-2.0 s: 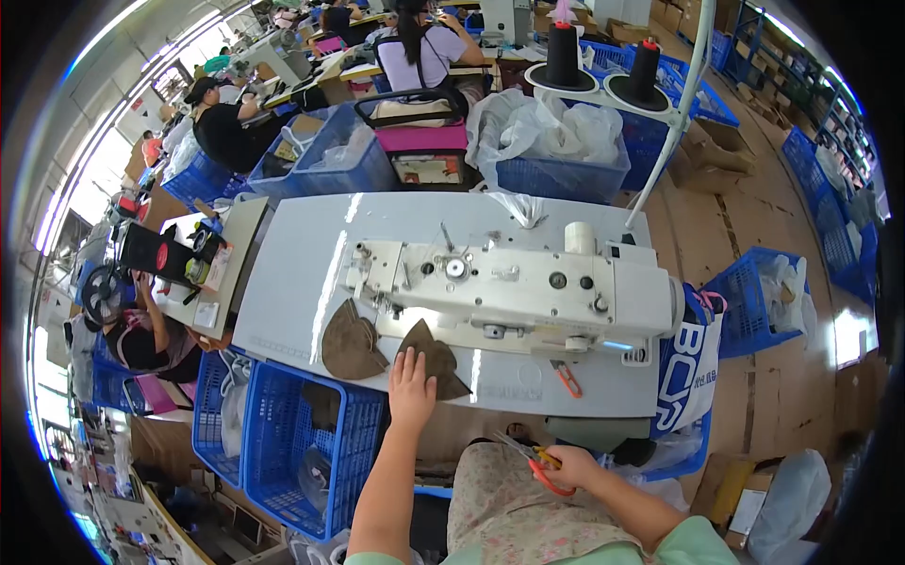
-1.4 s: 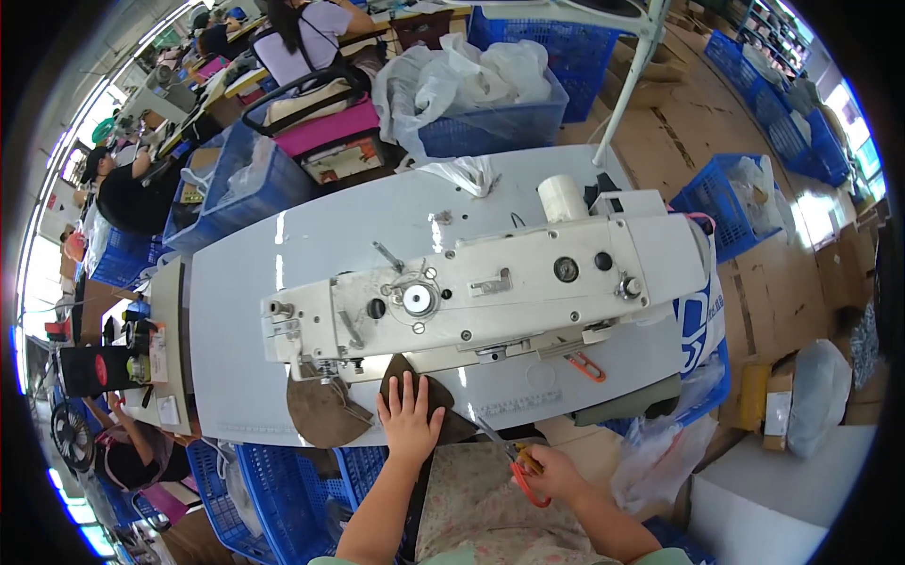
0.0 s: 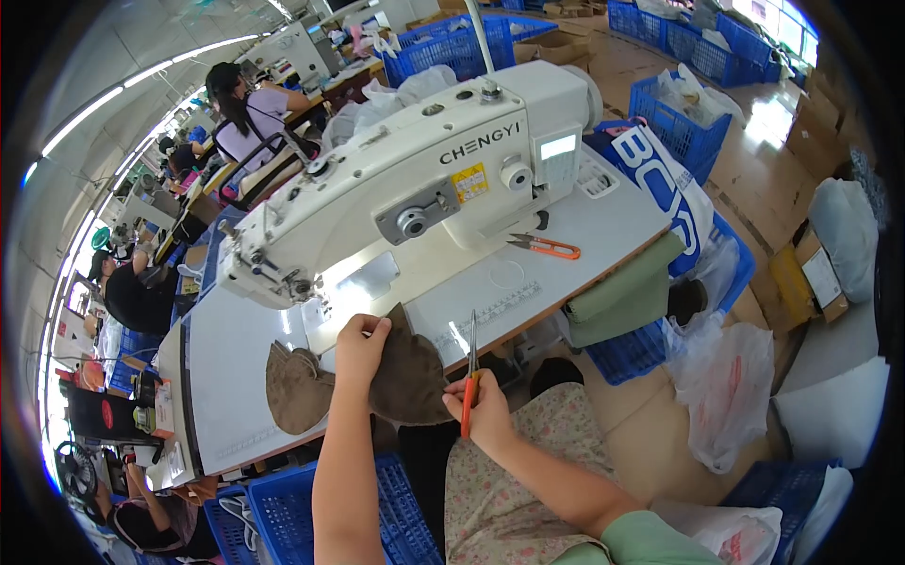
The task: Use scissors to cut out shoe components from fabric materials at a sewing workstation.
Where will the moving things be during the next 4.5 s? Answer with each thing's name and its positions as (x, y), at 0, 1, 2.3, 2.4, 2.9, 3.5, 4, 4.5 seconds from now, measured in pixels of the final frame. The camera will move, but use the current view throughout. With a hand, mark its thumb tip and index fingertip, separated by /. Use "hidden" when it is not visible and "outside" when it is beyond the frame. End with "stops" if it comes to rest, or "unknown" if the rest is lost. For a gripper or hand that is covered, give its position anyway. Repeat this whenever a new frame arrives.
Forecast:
orange and yellow handled scissors: (471, 379) (450, 401) (491, 371) (488, 372) (491, 369) (514, 357) stops
stack of brown fabric shoe pieces: (407, 376) (395, 380) (416, 371) (417, 372) (410, 368) (429, 374) (421, 376) (414, 378)
left hand: (384, 322)/(376, 325) (379, 325)/(374, 327) (422, 358)/(409, 322) (423, 356)/(411, 321) (365, 356)/(358, 343) (399, 403)/(411, 401) (398, 406)/(406, 404) (389, 409)/(397, 407)
right hand: (446, 394)/(460, 388) (428, 414)/(443, 404) (456, 394)/(475, 391) (453, 398)/(471, 390) (455, 397)/(475, 383) (487, 391)/(505, 372) (492, 378)/(501, 372) (491, 389)/(496, 373)

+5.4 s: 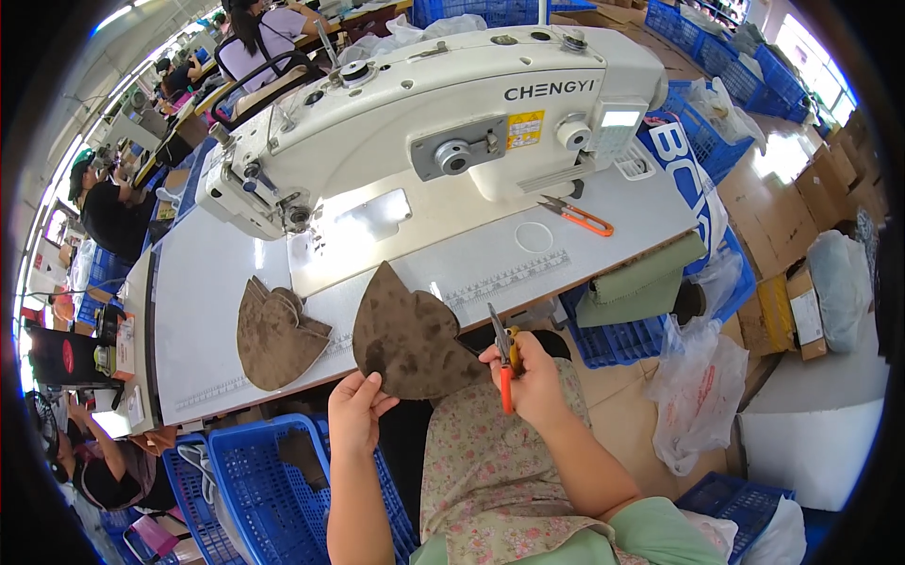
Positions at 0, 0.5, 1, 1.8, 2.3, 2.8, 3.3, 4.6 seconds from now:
orange and yellow handled scissors: (505, 359) (507, 349) (509, 344) (499, 334) (492, 359) (503, 418) stops
left hand: (374, 373)/(382, 369) (374, 372)/(381, 367) (373, 372)/(381, 365) (364, 372)/(379, 363) (446, 373)/(442, 358) stops
right hand: (492, 367)/(499, 350) (478, 365)/(495, 354) (477, 366)/(493, 348) (466, 370)/(486, 356) (478, 390)/(495, 369) (499, 455)/(510, 432) (490, 450)/(505, 430) (487, 449)/(506, 433)

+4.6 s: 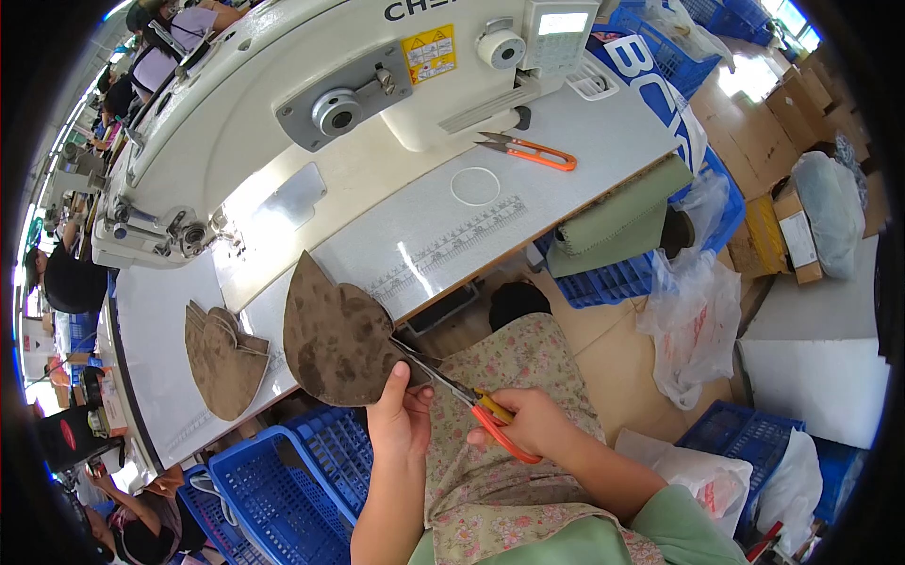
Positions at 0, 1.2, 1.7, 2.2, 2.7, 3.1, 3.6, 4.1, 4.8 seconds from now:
orange and yellow handled scissors: (472, 401) (463, 397) (459, 395) (456, 397) (455, 397) (455, 397) (456, 397) (479, 405) (509, 393)
stack of brown fabric shoe pieces: (338, 339) (341, 338) (340, 339) (343, 341) (343, 340) (341, 339) (342, 340) (344, 339) (338, 320)
left hand: (396, 365)/(393, 351) (396, 367)/(396, 355) (396, 368)/(396, 357) (402, 371)/(396, 358) (402, 373)/(394, 358) (400, 372)/(396, 358) (401, 372)/(397, 358) (398, 374)/(395, 360) (369, 367)/(393, 370)
right hand: (466, 442)/(487, 415) (453, 435)/(482, 416) (448, 433)/(476, 414) (448, 435)/(475, 415) (449, 435)/(478, 416) (449, 437)/(475, 411) (449, 435)/(478, 416) (466, 442)/(490, 427) (493, 428)/(504, 411)

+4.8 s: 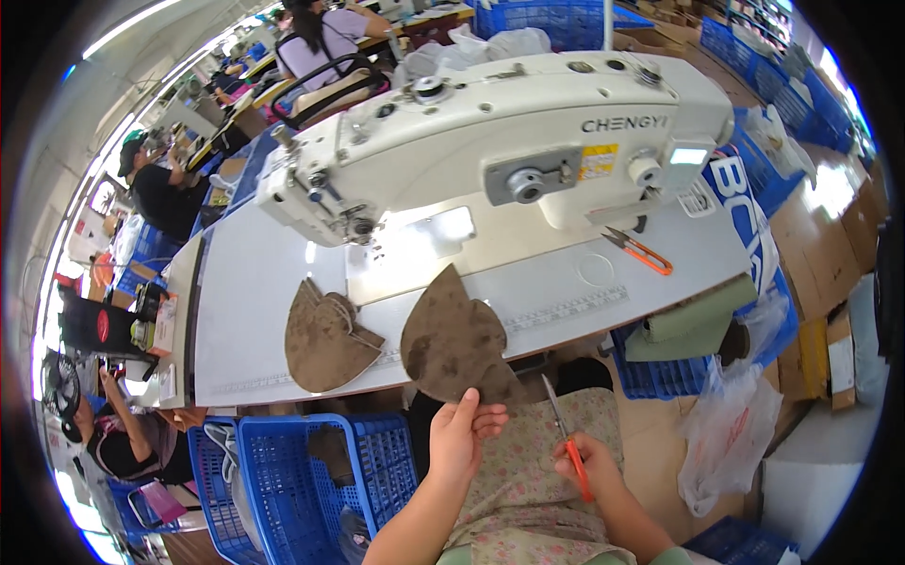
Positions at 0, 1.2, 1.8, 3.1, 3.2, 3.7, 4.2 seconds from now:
orange and yellow handled scissors: (568, 444) (566, 444) (564, 447) (555, 451) (555, 449) (520, 372) (552, 367)
stack of brown fabric shoe pieces: (452, 342) (246, 349) (441, 318) (452, 315) (452, 313) (436, 294) (414, 366)
brown fabric shoe piece: hidden (478, 326) (478, 326) (478, 326) (478, 326) (478, 326) (492, 339)
left hand: (467, 388)/(483, 397) (253, 387)/(240, 367) (407, 364)/(426, 335) (432, 367)/(450, 338) (433, 367)/(451, 339) (406, 347)/(414, 320) (390, 406)/(394, 389)
right hand: (546, 469)/(558, 458) (543, 471)/(558, 458) (543, 475)/(557, 462) (536, 475)/(554, 465) (536, 476)/(554, 465) (502, 384)/(530, 373) (531, 375)/(548, 368)

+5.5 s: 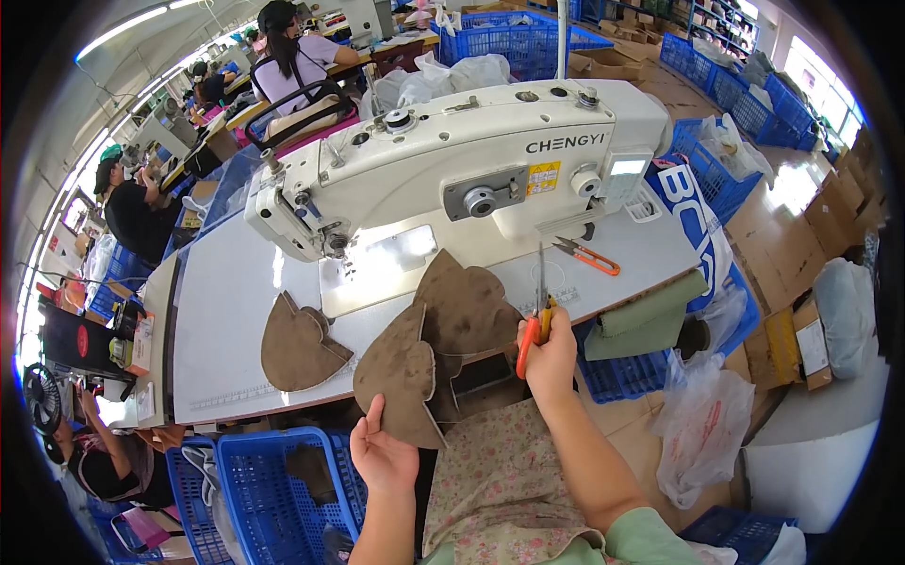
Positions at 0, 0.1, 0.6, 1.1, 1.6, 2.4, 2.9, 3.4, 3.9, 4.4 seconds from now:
orange and yellow handled scissors: (537, 316) (538, 316) (546, 308) (465, 378) (476, 378) (487, 381) (512, 391) (515, 413) (518, 429) (516, 419)
stack of brown fabric shoe pieces: (399, 377) (391, 382) (394, 397) (405, 398) (413, 397) (426, 400) (448, 414) (450, 434) (450, 441) (447, 445)
brown fabric shoe piece: (465, 307) (464, 310) (475, 288) stops
left hand: (361, 422)/(382, 396) (353, 429)/(372, 402) (356, 447)/(372, 422) (369, 446)/(389, 422) (382, 439)/(404, 418) (394, 444)/(389, 421) (425, 425)/(417, 406) (420, 436)/(414, 394) (416, 442)/(412, 410) (411, 436)/(411, 413)
right hand: (522, 325)/(537, 323) (524, 326)/(539, 323) (537, 317)/(553, 320) (455, 386)/(475, 379) (456, 395)/(468, 387) (461, 403)/(479, 394) (481, 412)/(497, 400) (485, 426)/(499, 408) (484, 437)/(500, 415) (483, 436)/(497, 415)

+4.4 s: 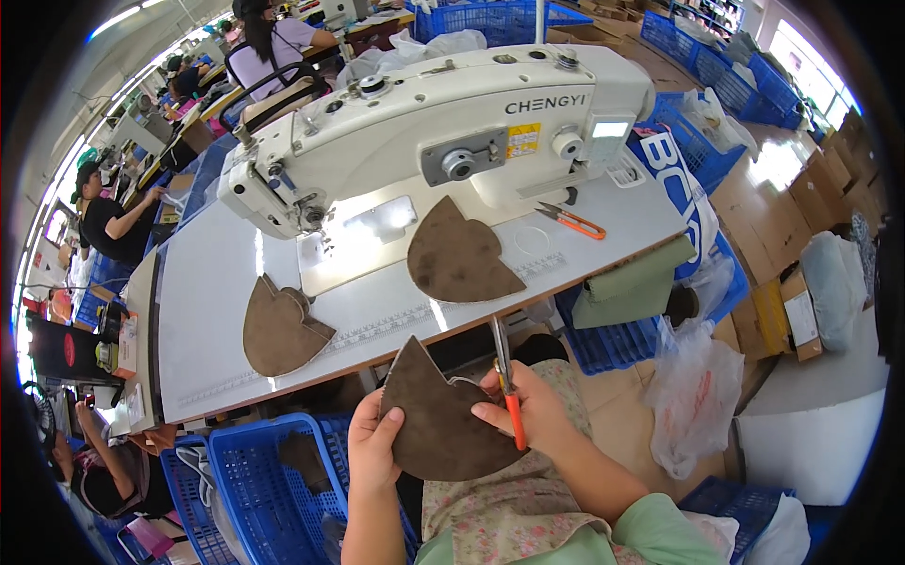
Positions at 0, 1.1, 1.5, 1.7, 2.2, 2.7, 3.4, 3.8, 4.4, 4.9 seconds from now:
orange and yellow handled scissors: (508, 388) (463, 332) (447, 343) (439, 348) (472, 330) (491, 326) stops
stack of brown fabric shoe pieces: (438, 420) (423, 396) (410, 393) (408, 395) (412, 390) (421, 384) (422, 379) (423, 380) (424, 383) (432, 387)
left hand: (400, 412)/(399, 388) (387, 412)/(404, 383) (377, 415)/(398, 376) (375, 417)/(396, 375) (379, 420)/(391, 373) (383, 408)/(396, 371) (325, 382)/(395, 358) (335, 383)/(396, 362) (340, 379)/(395, 358) (384, 395)/(379, 356)
right hand: (475, 409)/(488, 386) (448, 362)/(461, 345) (433, 379)/(448, 359) (431, 386)/(444, 363) (453, 369)/(466, 356) (468, 365)/(479, 352) stops

